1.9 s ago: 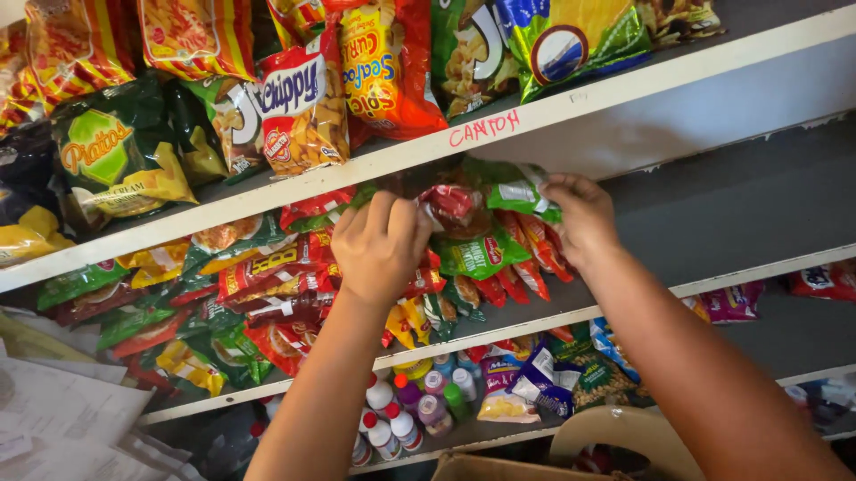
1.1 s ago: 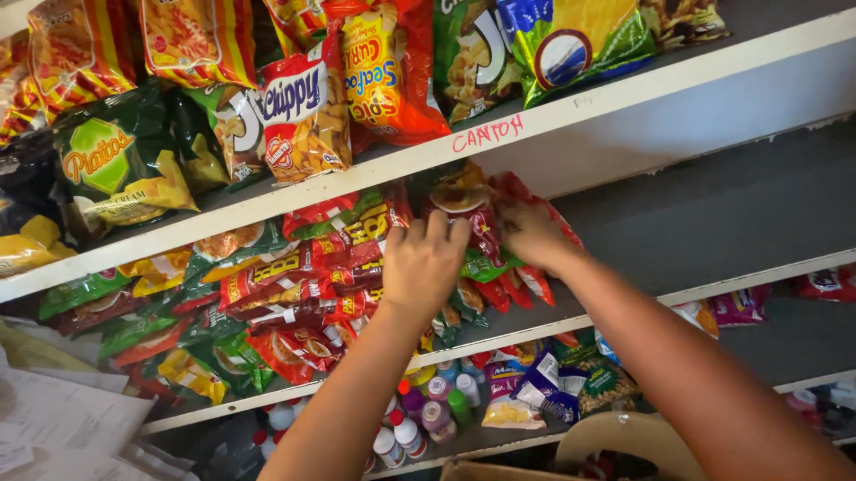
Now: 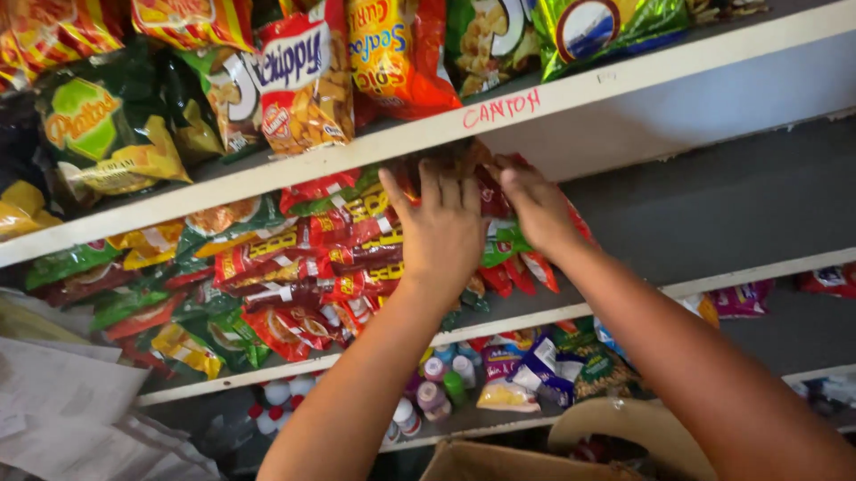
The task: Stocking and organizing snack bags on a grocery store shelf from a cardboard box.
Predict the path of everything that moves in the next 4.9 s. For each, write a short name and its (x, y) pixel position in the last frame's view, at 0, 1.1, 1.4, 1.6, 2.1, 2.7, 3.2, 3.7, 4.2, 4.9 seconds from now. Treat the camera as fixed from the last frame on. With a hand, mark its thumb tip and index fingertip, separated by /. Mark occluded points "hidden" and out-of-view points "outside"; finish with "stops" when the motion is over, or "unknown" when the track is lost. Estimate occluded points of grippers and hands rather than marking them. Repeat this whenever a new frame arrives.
maroon noodle packet: (487, 190) hidden hidden hidden hidden (455, 184) (445, 193) (421, 184) (441, 184) (447, 171)
dark green noodle packet: hidden (535, 451) (531, 453) (541, 465) (543, 480) (558, 369) (514, 240) (480, 223) (436, 220) (449, 210)
left hand: (480, 218)/(460, 171) (527, 473)/outside (540, 459)/(518, 442) (546, 468)/(527, 456) outside/(527, 478) (533, 383)/(515, 349) (433, 208)/(435, 181) (388, 183)/(384, 184) (410, 208)/(419, 178) (420, 197)/(414, 152)
right hand: (508, 173)/(497, 164) outside outside outside outside (580, 396)/(605, 348) (540, 250)/(545, 217) (503, 222)/(502, 199) (442, 196)/(449, 179) (462, 194)/(474, 146)

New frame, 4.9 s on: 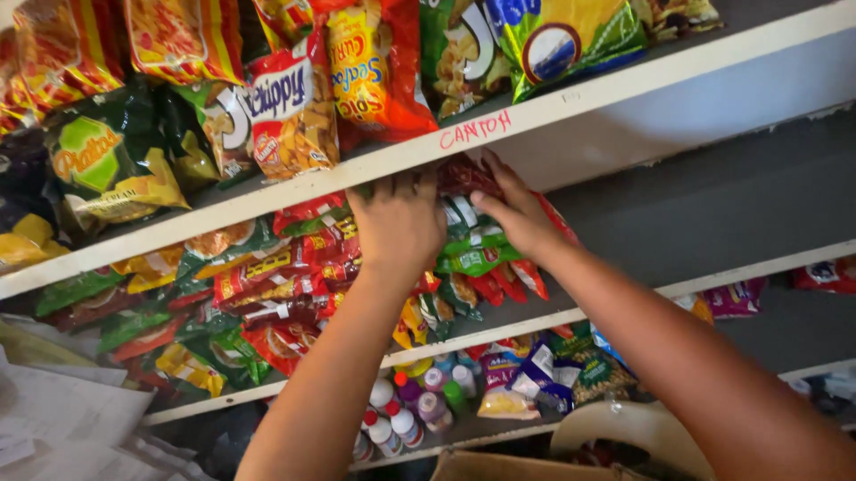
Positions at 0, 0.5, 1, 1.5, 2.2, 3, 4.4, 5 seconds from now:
maroon noodle packet: (463, 176) (443, 193) stops
dark green noodle packet: (464, 216) (383, 260) stops
red noodle packet: outside outside outside (552, 463) (550, 472) (539, 379) (399, 197) (413, 192)
left hand: (434, 205)/(425, 160) (508, 335)/(519, 308) (561, 441)/(564, 437) outside/(550, 473) outside/(534, 452) (523, 408)/(496, 365) (405, 232)/(376, 191) (407, 226)/(378, 189)
right hand: (475, 200)/(484, 151) (624, 285)/(615, 255) (593, 441)/(587, 432) outside outside (562, 416)/(578, 376) (427, 199)/(432, 159) (456, 197)/(479, 150)

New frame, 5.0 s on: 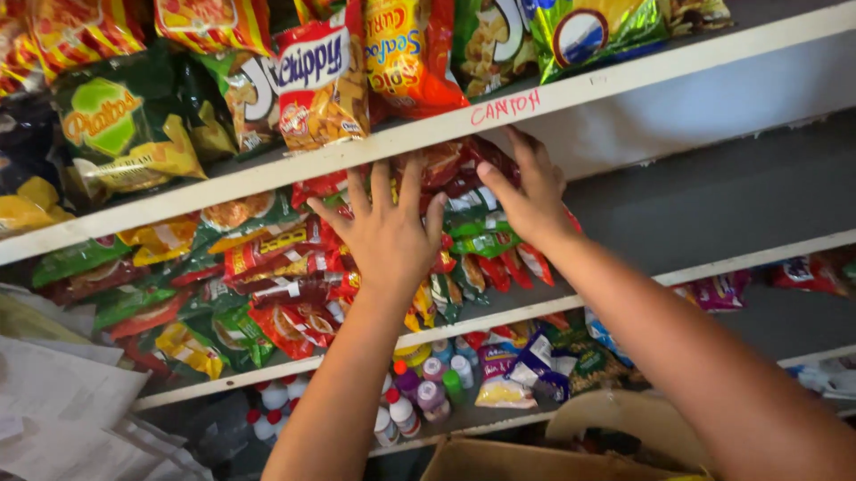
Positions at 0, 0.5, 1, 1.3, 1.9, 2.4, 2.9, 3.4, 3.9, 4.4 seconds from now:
red noodle packet: (439, 166) (433, 155) (475, 160) stops
dark green noodle packet with bowl picture: outside outside outside outside outside outside outside (600, 421) (657, 269) (620, 242)
left hand: (439, 197)/(412, 157) (436, 193)/(418, 149) (516, 273)/(520, 254) (538, 379)/(540, 370) (523, 473)/(517, 475) (587, 462)/(591, 470) outside/(591, 477) (593, 400)/(577, 378) (640, 312)/(616, 268) (632, 283)/(626, 266)
right hand: (485, 172)/(509, 125) (502, 143)/(502, 127) (557, 236)/(544, 217) (574, 376)/(564, 363) outside outside outside (625, 441)/(640, 383) (702, 290)/(721, 263) (642, 242)/(647, 233)

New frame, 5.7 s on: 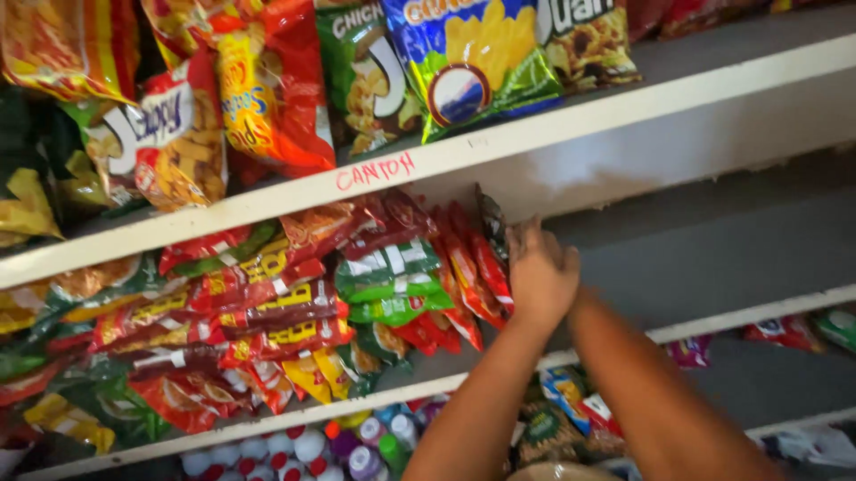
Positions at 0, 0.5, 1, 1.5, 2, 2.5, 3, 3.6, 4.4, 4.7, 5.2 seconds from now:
dark green noodle packet with bowl picture: (494, 227) (480, 217) (476, 197) stops
green noodle packet with red edge: hidden hidden hidden hidden hidden hidden outside (513, 452) (535, 215) (494, 223) (486, 212)
left hand: (569, 249)/(532, 213) (571, 256)/(528, 225) (573, 333)/(577, 319) (523, 468)/(525, 462) outside outside outside (471, 436)/(480, 420) (518, 273)/(516, 234) (514, 290)/(503, 243) (509, 289)/(503, 240)
right hand: (556, 235)/(528, 224) (541, 226)/(515, 217) (581, 273)/(571, 259) (559, 477)/(551, 467) outside outside outside outside/(525, 464) (542, 244)/(567, 212) (499, 258)/(515, 226) (490, 261)/(516, 218)

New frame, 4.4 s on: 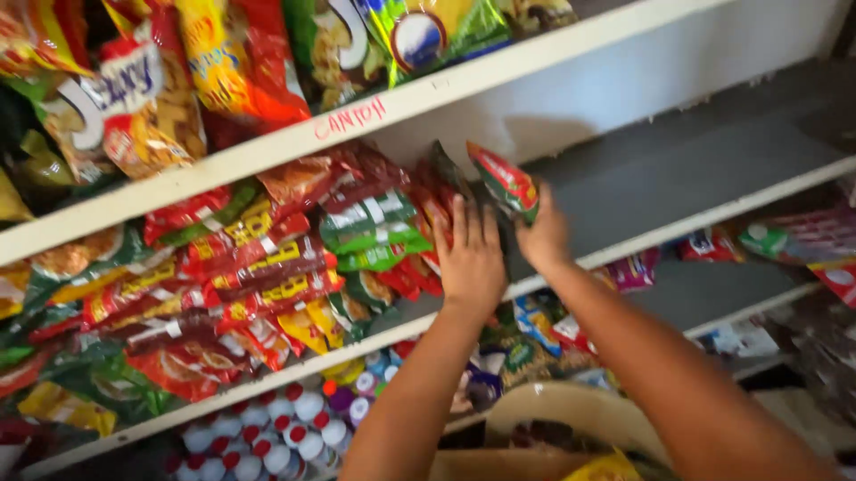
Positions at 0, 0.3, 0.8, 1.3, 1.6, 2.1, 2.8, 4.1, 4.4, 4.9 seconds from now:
green noodle packet with red edge: (504, 183) (464, 195) (455, 185) (480, 183) (489, 154) (447, 165) (443, 174) stops
small green and red snack packet: hidden hidden hidden hidden hidden hidden hidden outside (431, 468) (407, 458)
left hand: (495, 244)/(488, 204) (493, 261)/(476, 215) (488, 261)/(477, 212) (485, 252)/(472, 206) (490, 258)/(478, 214) (492, 261)/(473, 215) (496, 268)/(495, 239) outside (444, 472)/(443, 445) outside/(475, 460)
right hand: (514, 212)/(535, 176) (472, 231)/(484, 196) (464, 235)/(485, 188) (490, 211)/(497, 189) (499, 175)/(515, 151) (458, 190)/(468, 164) (526, 265)/(518, 245) outside outside outside

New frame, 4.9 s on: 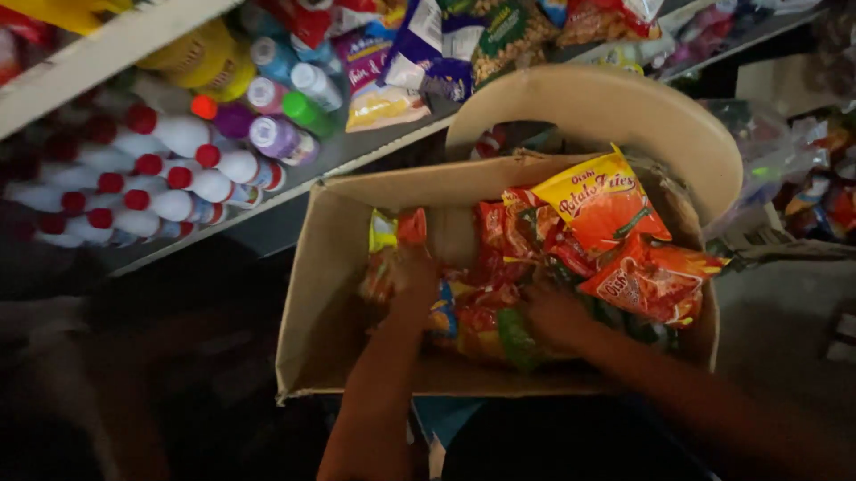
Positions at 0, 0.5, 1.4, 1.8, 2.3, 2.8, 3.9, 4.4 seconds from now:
small green and red snack packet: (381, 278) (384, 315) stops
red pancit canton packet: (492, 310) (497, 321) (564, 216) outside outside outside hidden hidden
left hand: (448, 291)/(448, 260) (491, 330)/(492, 294) (540, 150)/(485, 145) outside outside outside (487, 226)/(483, 218) (477, 287)/(479, 259)
right hand: (532, 322)/(520, 305) (533, 353)/(505, 333) (590, 251)/(570, 191) outside outside outside (540, 227)/(528, 216) (512, 313)/(501, 293)

